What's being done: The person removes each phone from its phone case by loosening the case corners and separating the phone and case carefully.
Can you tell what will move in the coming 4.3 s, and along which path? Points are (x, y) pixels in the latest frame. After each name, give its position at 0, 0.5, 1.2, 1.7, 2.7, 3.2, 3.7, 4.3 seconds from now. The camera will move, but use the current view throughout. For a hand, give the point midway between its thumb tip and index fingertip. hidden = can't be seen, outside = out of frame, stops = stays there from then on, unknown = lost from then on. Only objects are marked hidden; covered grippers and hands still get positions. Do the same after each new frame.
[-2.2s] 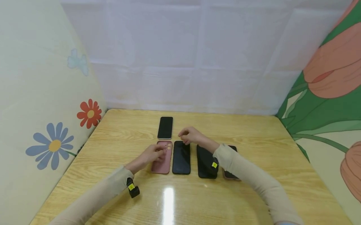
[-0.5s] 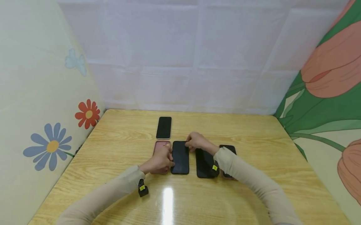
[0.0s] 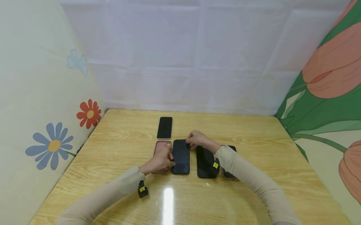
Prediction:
left hand: (175, 159) (176, 160) (177, 154) (175, 149) (177, 149) (175, 148) stops
right hand: (187, 144) (187, 140) (186, 139) (184, 137) (188, 142) stops

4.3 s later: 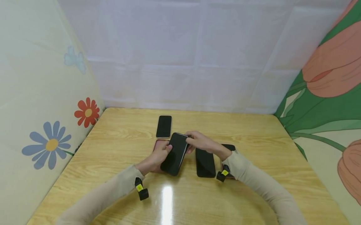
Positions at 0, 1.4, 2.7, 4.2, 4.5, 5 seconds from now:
black smartphone: (175, 154) (176, 150) (178, 143) (174, 142) stops
black phone case: (175, 154) (176, 150) (178, 144) (174, 142) stops
left hand: (174, 148) (172, 145) (172, 140) (167, 137) (167, 138) (169, 139)
right hand: (185, 142) (187, 141) (185, 157) stops

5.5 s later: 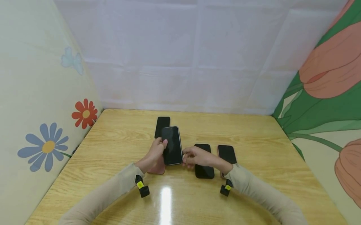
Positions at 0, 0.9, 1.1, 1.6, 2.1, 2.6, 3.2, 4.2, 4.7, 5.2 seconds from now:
black smartphone: (172, 146) (174, 146) (175, 147) (176, 148) (177, 148) (178, 149) (177, 149) (179, 149) (184, 148) (185, 145)
black phone case: (172, 146) (174, 147) (175, 147) (176, 148) (177, 149) (178, 149) (177, 149) (178, 150) (173, 154) (175, 158)
left hand: (168, 142) (170, 143) (170, 144) (172, 144) (173, 143) (174, 144) (173, 143) (174, 147) (173, 150) (175, 150)
right hand: (182, 160) (186, 147) (186, 146) (186, 146) (186, 146) (187, 147) (184, 147) (187, 147) (191, 145) (192, 142)

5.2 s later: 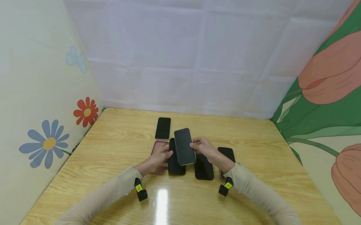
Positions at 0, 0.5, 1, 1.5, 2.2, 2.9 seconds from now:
black smartphone: (185, 146) (186, 141) (188, 137) (187, 133) (186, 130) (183, 129)
right hand: (193, 143) (194, 138) (194, 134) (194, 130) (193, 127) (189, 126)

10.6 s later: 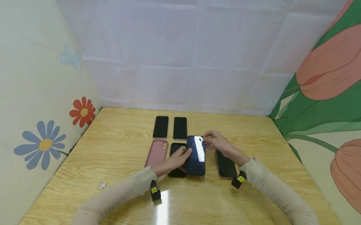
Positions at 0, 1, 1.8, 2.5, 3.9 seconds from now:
black smartphone in dark case: (195, 156) (191, 158) (188, 157) (188, 156) (183, 148)
left hand: (193, 154) (188, 153) (184, 152) (184, 151) (180, 145)
right hand: (205, 138) (200, 144) (197, 144) (196, 142) (193, 155)

